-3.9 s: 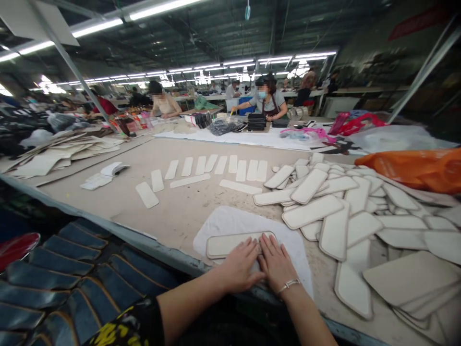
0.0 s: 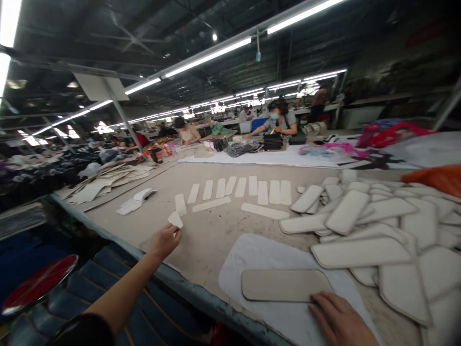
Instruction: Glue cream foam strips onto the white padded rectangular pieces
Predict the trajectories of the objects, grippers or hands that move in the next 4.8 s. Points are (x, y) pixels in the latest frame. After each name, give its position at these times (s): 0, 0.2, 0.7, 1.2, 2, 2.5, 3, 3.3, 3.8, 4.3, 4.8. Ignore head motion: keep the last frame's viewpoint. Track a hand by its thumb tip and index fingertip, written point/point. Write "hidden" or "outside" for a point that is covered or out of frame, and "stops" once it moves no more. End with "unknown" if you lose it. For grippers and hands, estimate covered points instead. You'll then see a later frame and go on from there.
cream foam strip: (175, 220) (200, 236) (286, 308) (292, 291) (288, 283) (287, 284) stops
left hand: (183, 230)/(181, 232) (189, 248)/(188, 245) (242, 280)/(240, 269) (254, 281)/(244, 286) (251, 274)/(245, 282) (248, 279)/(243, 275) (244, 298)/(252, 296) stops
right hand: (315, 312)/(311, 299) (319, 304)/(310, 293) (325, 294)/(312, 297) (335, 290)/(336, 284) (330, 287)/(333, 291) (330, 289)/(333, 292) (329, 288)/(332, 292) (329, 288)/(332, 292) (330, 288)/(330, 291) (271, 307)/(272, 271) (309, 298)/(316, 273)

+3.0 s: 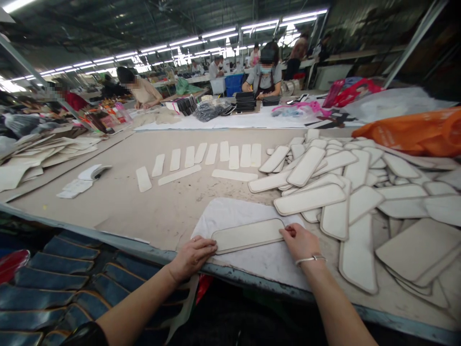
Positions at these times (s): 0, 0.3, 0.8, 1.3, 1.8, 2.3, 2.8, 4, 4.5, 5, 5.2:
white padded rectangular piece: (249, 236) (249, 236) (249, 236) (249, 236) (249, 236) (249, 236) (249, 236) (289, 266) (336, 229) (314, 203) (312, 202)
cream foam strip: (249, 235) (248, 236) (247, 235) (247, 236) (247, 236) (247, 236) (247, 236) (289, 266) (336, 230) (314, 203) (312, 202)
left hand: (211, 252)/(220, 249) (211, 253)/(219, 250) (211, 253)/(220, 250) (210, 254)/(219, 249) (211, 253)/(219, 250) (266, 273)/(260, 237) unknown
right hand: (283, 230)/(285, 232) (283, 230)/(285, 232) (284, 229)/(284, 232) (234, 254)/(236, 227) (267, 240)/(274, 221) (267, 241)/(274, 223) (268, 239)/(279, 220) (343, 237)/(334, 235) (425, 232)/(397, 241) (428, 235)/(410, 221) (400, 233)/(383, 222)

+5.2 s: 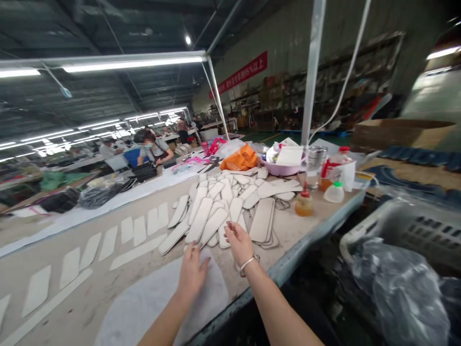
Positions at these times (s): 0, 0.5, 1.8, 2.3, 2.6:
white padded piece with cream strip attached: hidden hidden (236, 209) (234, 229) (234, 229)
white padded rectangular piece: (262, 219) (262, 219) (262, 219) (259, 219) (261, 232)
left hand: (206, 256)/(202, 245) (231, 276)/(232, 262) (231, 275)/(230, 262) (230, 280)/(229, 265) (227, 280)/(221, 257)
right hand: (225, 228)/(224, 225) (223, 242)/(221, 237) (239, 222)/(241, 215) (254, 236)/(266, 221) (252, 245)/(257, 249)

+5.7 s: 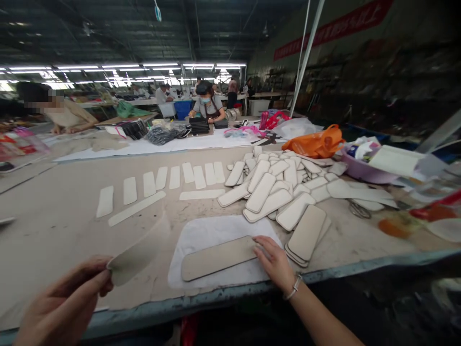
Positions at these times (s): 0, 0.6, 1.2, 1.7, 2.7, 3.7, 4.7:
cream foam strip: (140, 252) (219, 277) (219, 258) (223, 255) (224, 256) (221, 256) (219, 254)
left hand: (112, 281)/(110, 269) (179, 295)/(179, 284) (189, 263)/(183, 271) (188, 259)/(184, 266) (188, 282)/(193, 276) (187, 281)/(194, 274) (189, 280)/(193, 279)
right hand: (257, 249)/(252, 241) (270, 249)/(261, 245) (255, 242)/(257, 242) (253, 241)/(257, 243) (252, 242)/(256, 243) (253, 242)/(254, 244) (241, 266)/(245, 242)

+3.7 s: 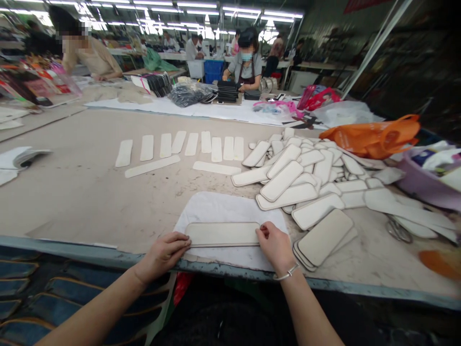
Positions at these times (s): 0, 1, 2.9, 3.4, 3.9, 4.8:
white padded rectangular piece: (223, 235) (223, 235) (223, 235) (223, 214) (296, 174) (281, 174)
cream foam strip: (223, 234) (221, 231) (221, 231) (217, 211) (291, 173) (281, 174)
white padded rectangular piece: (325, 236) (325, 236) (325, 236) (325, 236) (325, 236) (256, 235)
right hand: (260, 230)/(260, 232) (241, 250)/(250, 227) (252, 252)/(260, 227) (283, 256)/(281, 248) (257, 263)/(260, 256) (264, 264)/(254, 257)

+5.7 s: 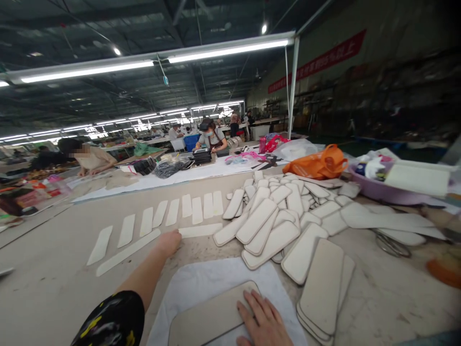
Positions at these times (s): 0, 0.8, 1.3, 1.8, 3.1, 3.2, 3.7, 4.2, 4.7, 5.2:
cream foam strip: (200, 231) (212, 323) (217, 326) (217, 319) (218, 317) (218, 317) (215, 316) stops
left hand: (179, 239)/(178, 242) (161, 333)/outside (178, 325)/(172, 335) (183, 314)/(181, 321) outside outside outside outside/(173, 341) outside/(176, 339) outside/(175, 341)
right hand: (242, 340)/(237, 305) (261, 306)/(255, 288) (259, 302)/(260, 297) (257, 297)/(261, 299) (256, 299)/(260, 302) stops

